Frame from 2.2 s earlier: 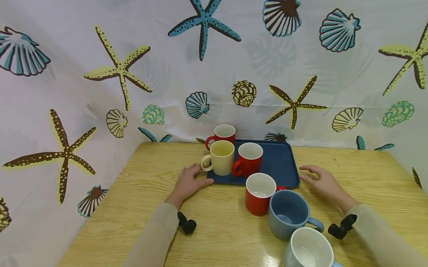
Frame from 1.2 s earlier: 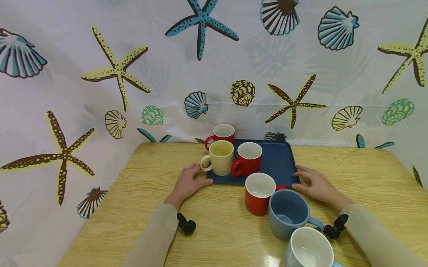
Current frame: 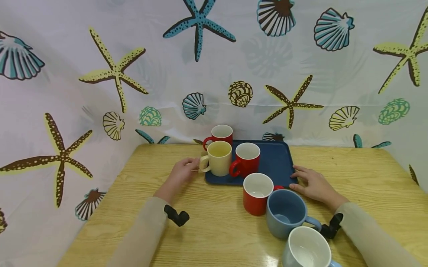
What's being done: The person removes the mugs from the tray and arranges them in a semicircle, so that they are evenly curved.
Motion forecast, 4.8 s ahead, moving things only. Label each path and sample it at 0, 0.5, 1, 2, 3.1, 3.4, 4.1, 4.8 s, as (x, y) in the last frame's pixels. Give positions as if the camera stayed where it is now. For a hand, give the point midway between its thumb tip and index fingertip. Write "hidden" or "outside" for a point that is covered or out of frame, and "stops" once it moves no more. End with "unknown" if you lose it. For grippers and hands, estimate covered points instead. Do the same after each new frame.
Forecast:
yellow mug: (219, 159) (219, 159) (219, 158) (219, 161) (208, 168) (211, 173) (223, 188) (228, 192)
left hand: (190, 157) (193, 156) (196, 157) (194, 157) (183, 167) (184, 172) (194, 184) (198, 187)

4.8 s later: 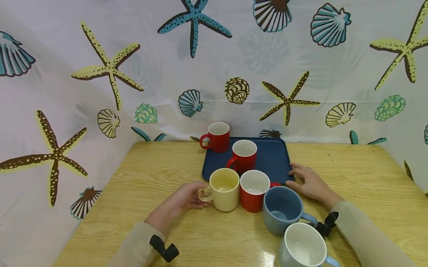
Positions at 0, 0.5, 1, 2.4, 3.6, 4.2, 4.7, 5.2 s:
left hand: (194, 185) (195, 185) (198, 184) (205, 162) (215, 156) (221, 159) (219, 157) (215, 155)

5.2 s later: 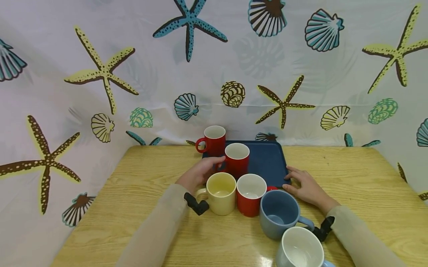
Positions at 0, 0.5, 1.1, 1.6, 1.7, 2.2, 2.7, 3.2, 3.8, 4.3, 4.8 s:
red mug with white interior: (237, 160) (231, 160) (221, 157) (215, 156) (214, 157) (210, 159) (202, 160) (192, 164) (180, 173) (174, 182) (174, 200)
left hand: (211, 159) (205, 159) (197, 158) (191, 158) (190, 158) (185, 161) (177, 163) (167, 168) (153, 178) (147, 187) (144, 204)

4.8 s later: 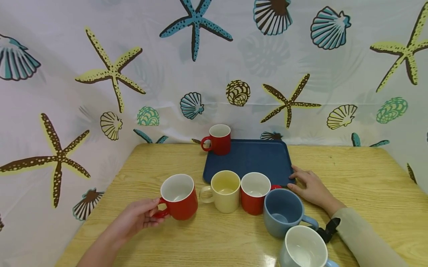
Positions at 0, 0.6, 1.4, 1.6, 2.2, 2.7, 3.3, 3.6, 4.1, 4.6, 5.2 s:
red mug with white interior: (179, 197) (191, 210) (200, 211) stops
left hand: (150, 200) (161, 211) (170, 210) (171, 210) (173, 211) (172, 213) (175, 203) (174, 196) (178, 181) (182, 173) (187, 161)

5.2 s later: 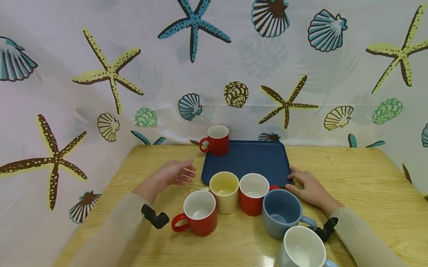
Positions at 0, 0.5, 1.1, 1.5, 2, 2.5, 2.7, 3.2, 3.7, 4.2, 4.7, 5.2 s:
left hand: (185, 162) (188, 156) (195, 150) (196, 146) (197, 140) (194, 140) (194, 139) (196, 139) (200, 139) (198, 140) (195, 141) (193, 143)

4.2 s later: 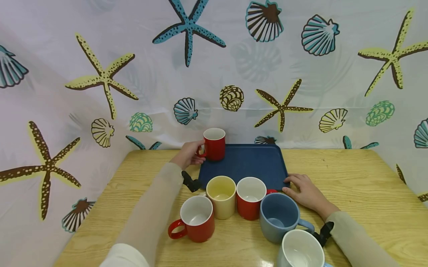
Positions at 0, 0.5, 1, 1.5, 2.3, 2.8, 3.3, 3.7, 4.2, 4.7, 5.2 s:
red mug with white interior: (214, 144) (214, 146) (213, 148) (212, 147) (205, 154) (201, 163) (192, 170) (181, 178) (171, 190) (162, 203) (154, 215)
left hand: (194, 144) (192, 145) (189, 147) (188, 146) (179, 153) (175, 161) (164, 170) (154, 178) (145, 190) (138, 203) (131, 215)

